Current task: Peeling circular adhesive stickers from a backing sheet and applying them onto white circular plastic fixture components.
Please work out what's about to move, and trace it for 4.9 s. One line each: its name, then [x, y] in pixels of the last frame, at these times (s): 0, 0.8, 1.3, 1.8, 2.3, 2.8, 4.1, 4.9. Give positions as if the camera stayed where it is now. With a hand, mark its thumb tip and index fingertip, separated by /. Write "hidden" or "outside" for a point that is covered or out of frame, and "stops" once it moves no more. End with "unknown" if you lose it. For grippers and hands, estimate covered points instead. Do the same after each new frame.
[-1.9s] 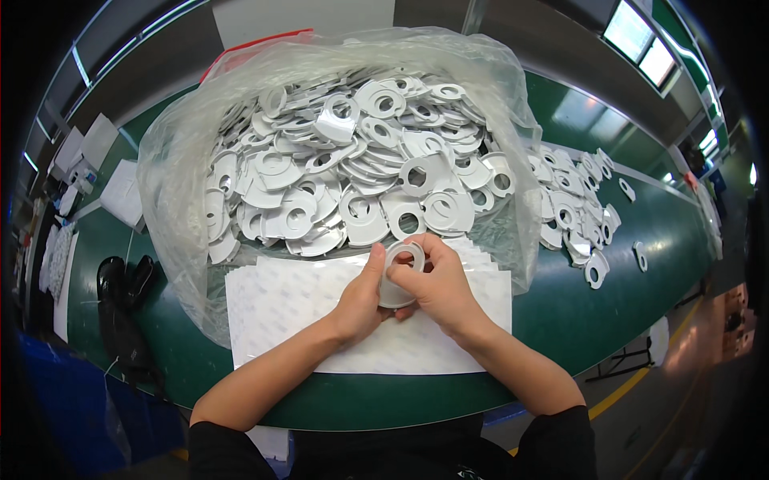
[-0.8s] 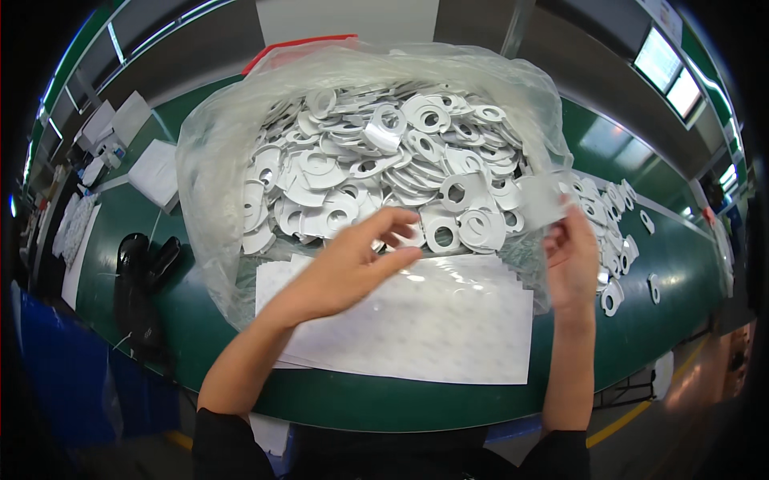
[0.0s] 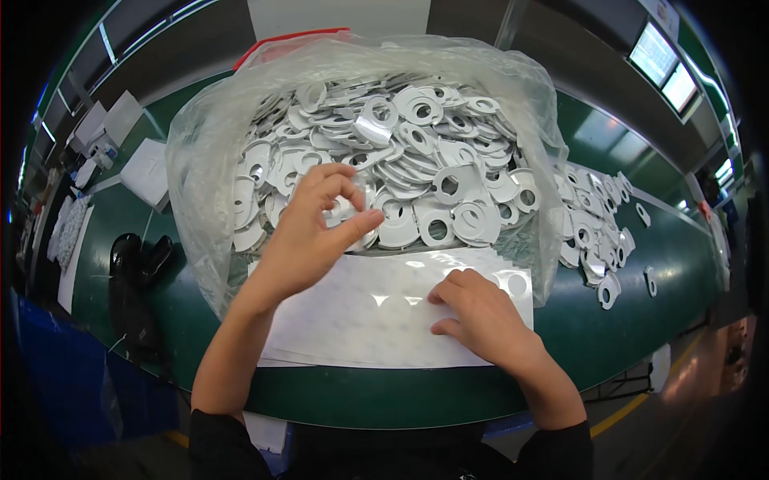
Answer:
white plastic fixture plate with round hole: [340, 206] [404, 260] [413, 269] [413, 269] [411, 269] [410, 269] [420, 276] [421, 280]
left hand: [372, 218]/[353, 212] [376, 230]/[419, 245] [379, 232]/[434, 257] [380, 233]/[433, 257] [379, 232]/[431, 257] [374, 229]/[432, 258] [418, 258]/[440, 265] [381, 239]/[435, 276]
right hand: [440, 329]/[442, 303] [457, 337]/[466, 327] [436, 255]/[434, 259] [434, 257]/[431, 259] [432, 257]/[431, 259] [431, 259]/[433, 264] [442, 256]/[436, 256] [425, 277]/[460, 271]

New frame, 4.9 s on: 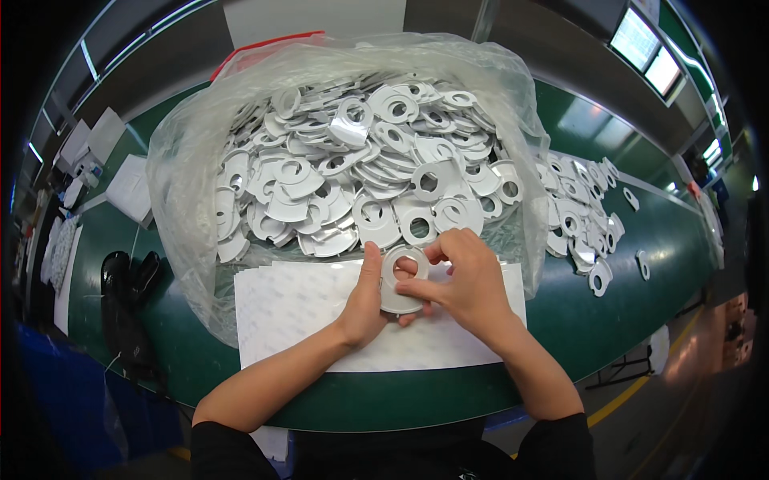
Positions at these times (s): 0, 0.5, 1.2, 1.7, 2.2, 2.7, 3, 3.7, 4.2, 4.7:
white plastic fixture plate with round hole: [404, 280] [403, 282] [402, 277] [401, 277] [395, 275] [414, 258] hidden hidden hidden hidden
white plastic fixture plate with round hole: [298, 180] [298, 180] [298, 180] [298, 180] [298, 180] [298, 180] [295, 173] [319, 192] [400, 259] [396, 263]
clear ring sticker: [406, 266] [406, 269] [404, 265] [401, 265] [395, 263] [416, 238] hidden hidden hidden hidden
left hand: [360, 240]/[418, 274] [363, 235]/[421, 278] [365, 239]/[420, 271] [362, 242]/[425, 268] [352, 243]/[414, 260] [369, 235]/[417, 254] [341, 206]/[333, 184] [343, 223]/[318, 151] [407, 281]/[401, 250] [361, 233]/[407, 249]
right hand: [408, 276]/[443, 267] [425, 258]/[437, 262] [430, 262]/[425, 258] [423, 273]/[419, 261] [401, 281]/[412, 256] [442, 238]/[438, 237] [575, 194]/[568, 189] [428, 356]/[426, 337] [428, 357]/[424, 338] [466, 336]/[471, 325]

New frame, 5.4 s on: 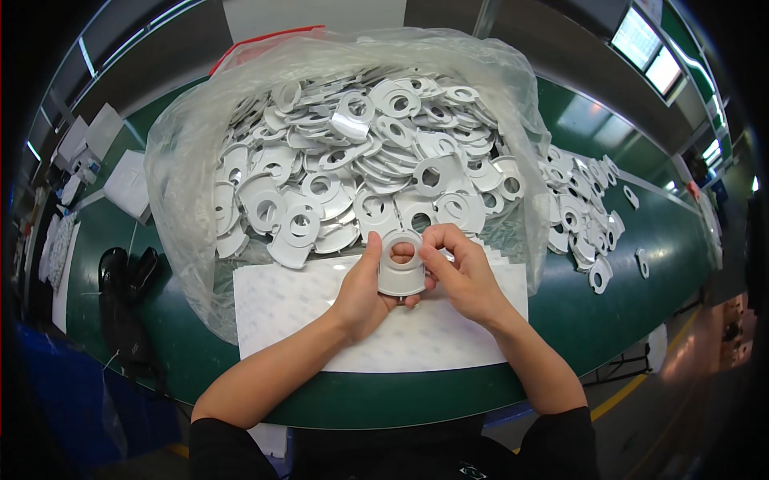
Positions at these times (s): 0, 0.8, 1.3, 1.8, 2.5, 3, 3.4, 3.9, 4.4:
white plastic fixture plate with round hole: [401, 264] [401, 264] [400, 263] [399, 262] [412, 280] [409, 279] [406, 276] [546, 203] hidden
white plastic fixture plate with round hole: [294, 236] [294, 236] [294, 236] [294, 236] [294, 236] [294, 236] [294, 236] [303, 224] [318, 216]
clear ring sticker: [402, 251] [401, 251] [400, 250] [399, 250] [414, 266] [411, 266] [408, 263] hidden hidden
left hand: [371, 231]/[420, 252] [369, 231]/[417, 252] [367, 231]/[414, 252] [364, 230]/[413, 251] [381, 241]/[435, 272] [371, 232]/[424, 272] [370, 230]/[425, 270] [318, 246]/[294, 213] [322, 253]/[307, 192]
right hand: [423, 251]/[422, 255] [421, 253]/[421, 257] [419, 255]/[421, 258] [423, 252]/[424, 237] [417, 256]/[444, 264] [430, 267]/[444, 262] [427, 252]/[435, 260] [568, 189]/[559, 186] [429, 295]/[443, 271]

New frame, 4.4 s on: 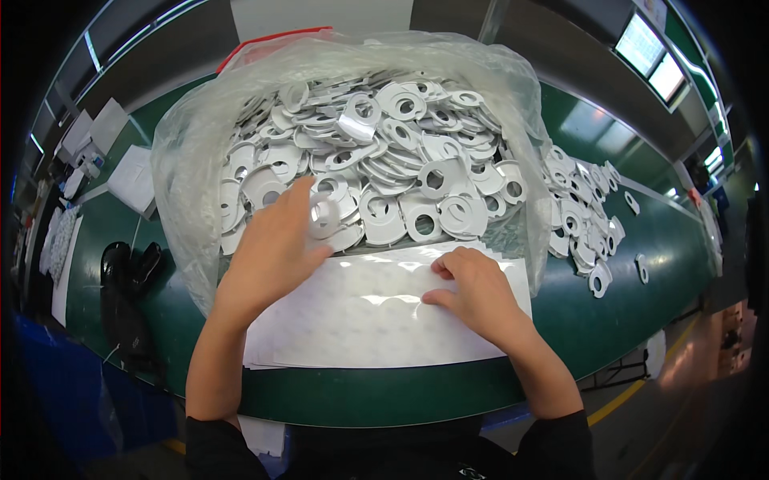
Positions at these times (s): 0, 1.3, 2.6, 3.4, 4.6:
white plastic fixture plate with round hole: [322, 216] [394, 265] [394, 264] [389, 261] [409, 278]
clear ring sticker: hidden [401, 251] [396, 251] [389, 248] [413, 263]
left hand: [324, 252]/[312, 193] [360, 227]/[414, 250] [360, 227]/[414, 254] [351, 228]/[403, 250] [380, 246]/[428, 270]
right hand: [430, 296]/[443, 273] [425, 252]/[433, 244] [416, 254]/[426, 248] [426, 270]/[415, 249] [402, 261]/[430, 260]

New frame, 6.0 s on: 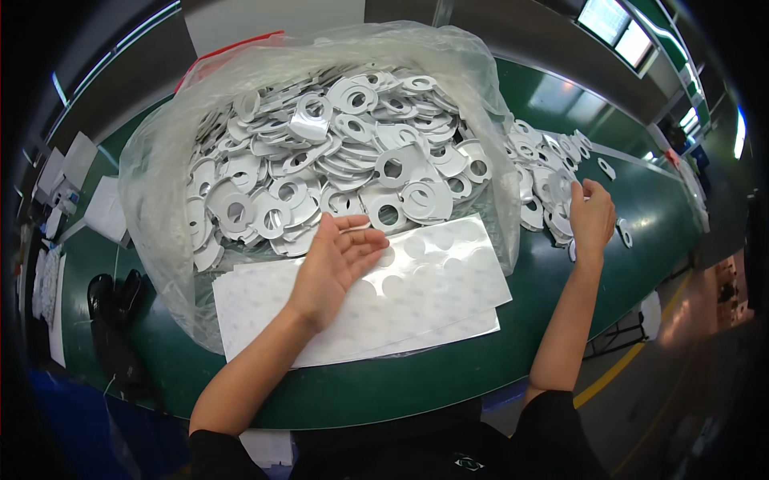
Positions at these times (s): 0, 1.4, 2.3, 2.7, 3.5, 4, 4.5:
white plastic fixture plate with round hole: [272, 216] [272, 217] [309, 227] [323, 234] [325, 235] stops
left hand: [318, 209]/[364, 218] [281, 242]/[279, 196] [283, 191]/[306, 211] [286, 213]/[328, 215] [289, 212]/[333, 216] [289, 212]/[335, 215] [345, 233]/[345, 222]
right hand: [578, 182]/[583, 181] [359, 276]/[374, 262] [375, 303]/[371, 278] [375, 301]/[375, 282] [375, 305]/[378, 286] [370, 309]/[375, 300] [394, 283]/[400, 283]

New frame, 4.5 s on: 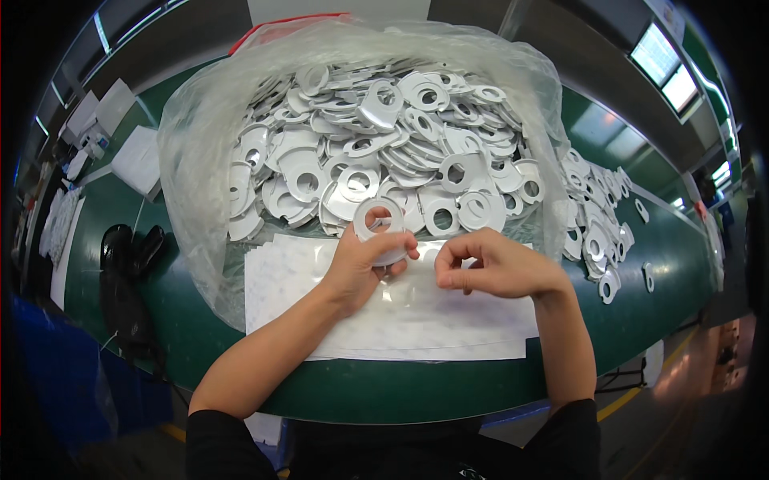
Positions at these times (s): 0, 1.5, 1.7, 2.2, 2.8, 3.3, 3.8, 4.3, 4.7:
white plastic fixture plate with round hole: [381, 232] [407, 250] [394, 238] [395, 237] [402, 244] [387, 231] [398, 244] stops
clear ring sticker: [440, 296] [429, 295] [436, 293] [435, 284] [427, 291] [433, 283] [403, 233] stops
left hand: [399, 230]/[397, 217] [426, 277]/[424, 255] [422, 267]/[417, 246] [424, 259]/[418, 241] [426, 268]/[427, 249] [417, 247]/[411, 230] [366, 204]/[424, 236] stops
right hand: [442, 289]/[446, 289] [438, 281]/[440, 287] [443, 280]/[447, 284] [446, 273]/[451, 277] [439, 278]/[446, 283] [448, 274]/[453, 279] [427, 228]/[430, 229] [419, 230]/[421, 235] [418, 233]/[420, 235]

